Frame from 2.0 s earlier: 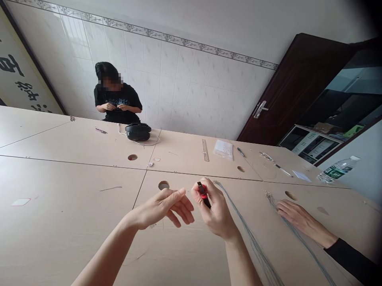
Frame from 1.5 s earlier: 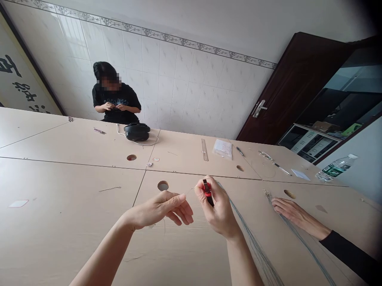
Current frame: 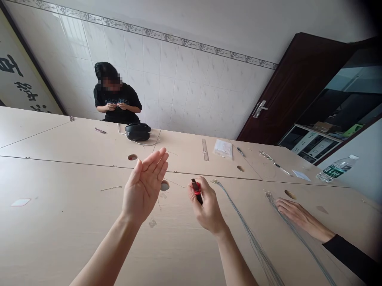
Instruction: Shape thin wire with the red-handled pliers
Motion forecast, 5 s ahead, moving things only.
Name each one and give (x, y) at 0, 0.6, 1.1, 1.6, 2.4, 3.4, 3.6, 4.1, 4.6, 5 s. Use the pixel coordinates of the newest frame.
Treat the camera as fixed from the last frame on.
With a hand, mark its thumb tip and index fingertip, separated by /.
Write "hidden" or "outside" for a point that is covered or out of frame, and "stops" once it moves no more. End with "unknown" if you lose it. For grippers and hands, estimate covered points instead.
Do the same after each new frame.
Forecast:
red and black pliers: (196, 191) (194, 192) (193, 192) (193, 193) (197, 184) (183, 186) (183, 186) (183, 187) (184, 187) (187, 185)
thin wire strand: (170, 182) (170, 191) (173, 193) (173, 193) (165, 185) (168, 180) (170, 181) (172, 182) (172, 182) (177, 184)
left hand: (140, 160)/(158, 153) (170, 169)/(181, 173) (179, 185)/(179, 195) (182, 188)/(178, 194) (172, 179)/(166, 185) (173, 179)/(169, 186) (175, 180)/(171, 188) (175, 181)/(174, 188) (177, 182)/(175, 189) (177, 186)/(182, 190)
right hand: (191, 191)/(190, 193) (189, 191)/(188, 192) (188, 190)/(187, 193) (189, 191)/(187, 194) (189, 190)/(188, 180) (187, 199)/(182, 186) (187, 198)/(182, 188) (186, 197)/(189, 200) (187, 197)/(188, 200) (190, 195)/(190, 198)

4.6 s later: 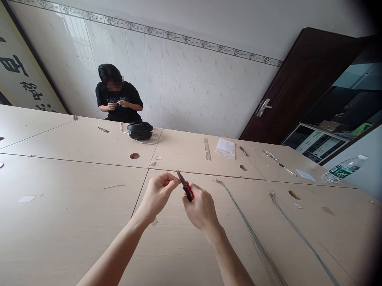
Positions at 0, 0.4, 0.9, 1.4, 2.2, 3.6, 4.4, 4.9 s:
red and black pliers: (186, 186) (189, 184) (189, 184) (190, 184) (190, 184) (196, 186) (198, 186) (199, 187)
thin wire strand: (174, 181) (179, 183) (179, 183) (179, 183) (180, 182) (174, 194) (174, 193) (179, 185)
left hand: (179, 181)/(177, 188) (179, 185)/(184, 189) (176, 188)/(180, 192) (176, 189)/(180, 192) (176, 189)/(181, 192) (185, 186)/(179, 192) (184, 187)/(178, 192) (178, 176)/(182, 180)
right hand: (189, 196)/(190, 200) (192, 195)/(192, 197) (193, 194)/(194, 196) (193, 193)/(196, 196) (193, 192)/(197, 196) (187, 187)/(187, 186) (188, 187)/(187, 189) (189, 186)/(194, 193)

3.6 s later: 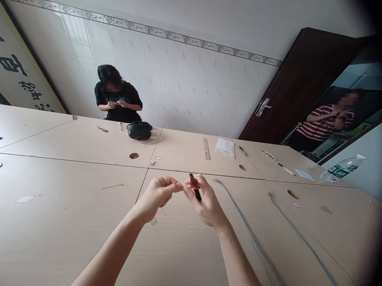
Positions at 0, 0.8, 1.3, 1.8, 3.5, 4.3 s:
red and black pliers: (195, 186) (197, 185) (198, 186) (213, 178) (205, 182) (202, 187)
thin wire strand: (173, 193) (173, 192) (178, 185) (166, 170) (146, 220) (181, 195)
left hand: (184, 186)/(178, 191) (184, 187)/(177, 191) (177, 176)/(181, 180) (123, 157)/(128, 168) (63, 155)/(66, 145) (188, 210)/(182, 255)
right hand: (186, 187)/(186, 186) (187, 187)/(186, 188) (188, 185)/(193, 193) (204, 179)/(207, 186) (199, 182)/(201, 189) (194, 186)/(197, 194)

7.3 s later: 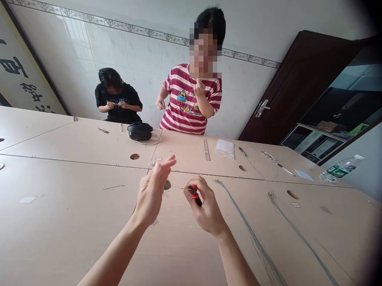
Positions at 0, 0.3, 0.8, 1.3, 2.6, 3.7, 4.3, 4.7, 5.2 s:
red and black pliers: (195, 195) (196, 193) (195, 194) (195, 194) (189, 186) (188, 187) (189, 186) stops
thin wire strand: (173, 187) (176, 187) (181, 190) (181, 191) (171, 181) (176, 182) (179, 183) stops
left hand: (160, 163)/(177, 162) (175, 170)/(183, 176) (183, 183)/(179, 200) (179, 190)/(178, 194) (175, 179)/(170, 184) (180, 183)/(178, 190) (178, 187)/(183, 193) stops
right hand: (188, 192)/(189, 195) (192, 192)/(191, 194) (190, 193)/(189, 194) (190, 193)/(188, 196) (193, 197)/(188, 187) (191, 195)/(189, 196) (193, 194)/(193, 196) stops

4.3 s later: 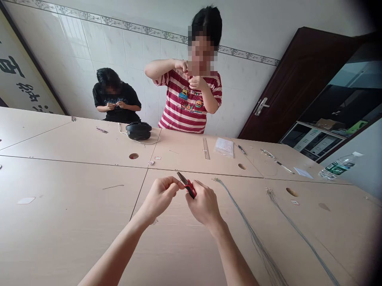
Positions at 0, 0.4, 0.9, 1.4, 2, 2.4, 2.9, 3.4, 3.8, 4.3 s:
red and black pliers: (188, 185) (188, 184) (189, 183) (188, 183) (190, 182) (189, 183) (197, 180) (196, 185) (200, 182) (197, 184)
thin wire strand: (178, 183) (179, 182) (179, 181) (178, 180) (178, 180) (178, 179) (177, 187) (178, 193) stops
right hand: (192, 193)/(192, 195) (192, 191)/(192, 194) (192, 189)/(194, 194) (193, 189)/(192, 193) (193, 188)/(195, 193) (193, 190)/(193, 192) (189, 185)/(187, 179) (187, 184)/(189, 189) (191, 182)/(193, 188) (187, 186)/(188, 190)

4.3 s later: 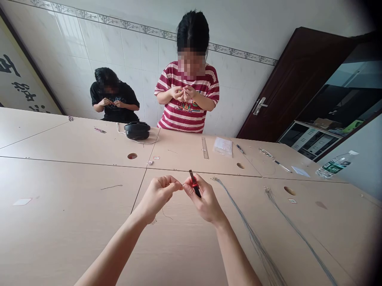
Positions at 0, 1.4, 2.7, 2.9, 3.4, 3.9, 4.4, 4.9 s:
red and black pliers: (195, 184) (200, 182) (191, 189) (188, 192) (197, 189) (205, 186) (208, 184) (208, 182)
thin wire strand: (175, 191) (148, 221) (163, 187) (165, 189) (179, 193) (189, 193) (186, 199) (185, 200)
right hand: (185, 185)/(186, 189) (193, 182)/(196, 188) (185, 189)/(187, 193) (184, 194)/(184, 196) (191, 189)/(191, 192) (198, 183)/(199, 189) stops

